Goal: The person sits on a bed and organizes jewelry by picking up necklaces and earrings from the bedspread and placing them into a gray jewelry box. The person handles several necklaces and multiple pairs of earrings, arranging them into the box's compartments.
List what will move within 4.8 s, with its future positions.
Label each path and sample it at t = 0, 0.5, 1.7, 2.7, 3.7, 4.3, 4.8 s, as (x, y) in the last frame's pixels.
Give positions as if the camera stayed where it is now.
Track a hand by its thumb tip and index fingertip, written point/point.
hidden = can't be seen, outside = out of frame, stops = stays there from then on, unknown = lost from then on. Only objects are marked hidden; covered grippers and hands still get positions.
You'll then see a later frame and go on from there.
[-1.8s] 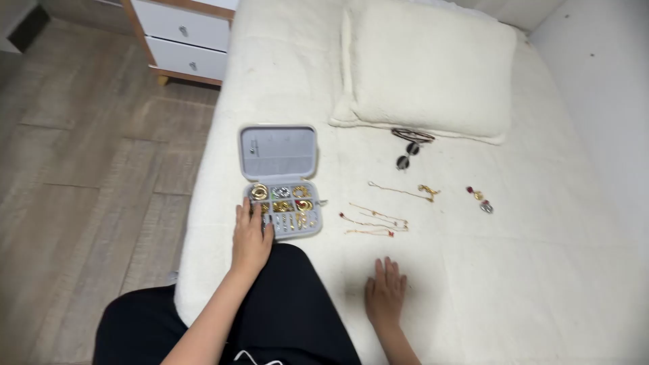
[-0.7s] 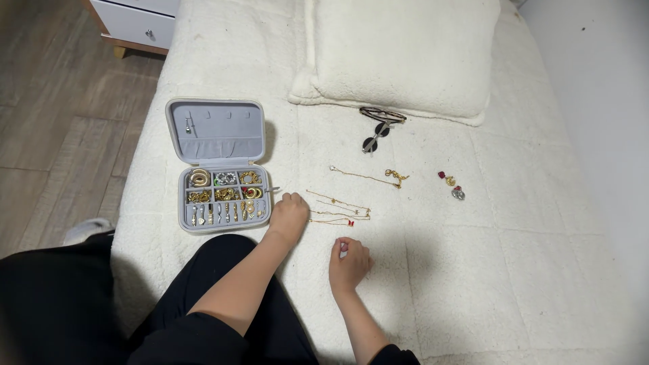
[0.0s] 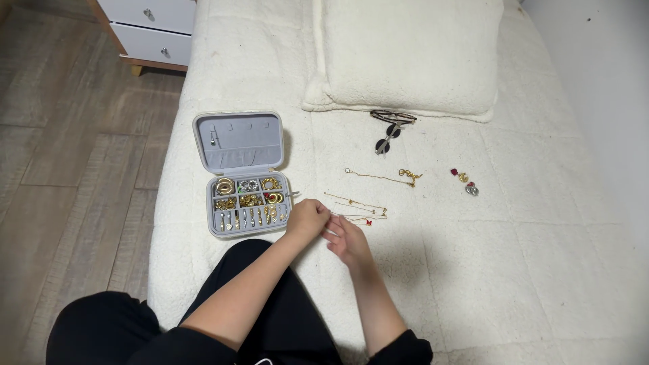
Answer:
gold necklace with white pendant: (378, 176) (378, 176) (327, 191) (252, 172) (242, 147) (229, 136) (235, 136)
thin necklace with dark red pendant: (350, 215) (335, 215) stops
left hand: (325, 211)/(326, 217) (313, 223)/(312, 221) (323, 183)/(328, 179) (236, 185)/(242, 177) (239, 158)/(236, 153) (227, 144)/(223, 144) (224, 143)/(224, 145)
right hand: (339, 215)/(328, 215) (398, 192)/(398, 190) (323, 190)/(321, 190) (256, 172)/(256, 168) (234, 134)/(237, 133) (222, 125)/(231, 123) (240, 129)/(247, 132)

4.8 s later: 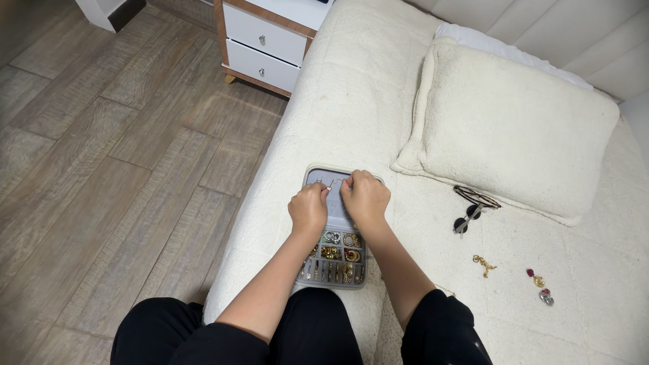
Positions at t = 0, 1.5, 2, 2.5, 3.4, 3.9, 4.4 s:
gold necklace with white pendant: (334, 185) (345, 207) (343, 206) (335, 193) (335, 186) stops
left hand: (325, 191)/(324, 192) (333, 188)/(323, 158) (327, 204)/(324, 201) (330, 211)/(323, 212) (317, 200)/(303, 182) (315, 194)/(306, 186) (314, 193)/(305, 185)
right hand: (346, 184)/(352, 189) (353, 232)/(351, 237) (357, 227)/(356, 229) (346, 204)/(343, 196) (337, 201)/(332, 190) (338, 205)/(330, 193) (333, 207)/(327, 193)

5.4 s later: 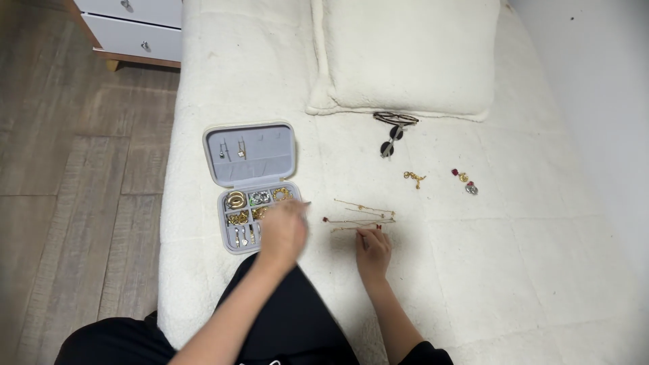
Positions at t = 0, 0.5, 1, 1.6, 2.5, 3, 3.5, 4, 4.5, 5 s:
thin necklace with dark red pendant: (358, 221) (358, 221) (358, 221) (358, 221) (365, 226) (354, 230) (356, 248) stops
left hand: (300, 214)/(307, 204) (344, 259)/(352, 245) (342, 267)/(350, 244) (323, 238)/(324, 215) (336, 231)/(334, 232) (336, 242)/(336, 242) (346, 251)/(347, 250) stops
right hand: (358, 235)/(357, 232) (358, 241)/(358, 240) (358, 242)/(358, 240) (358, 241)/(358, 241) (360, 240)/(362, 238) (356, 237)/(355, 233) (350, 252)/(349, 247) (351, 253)/(351, 250) stops

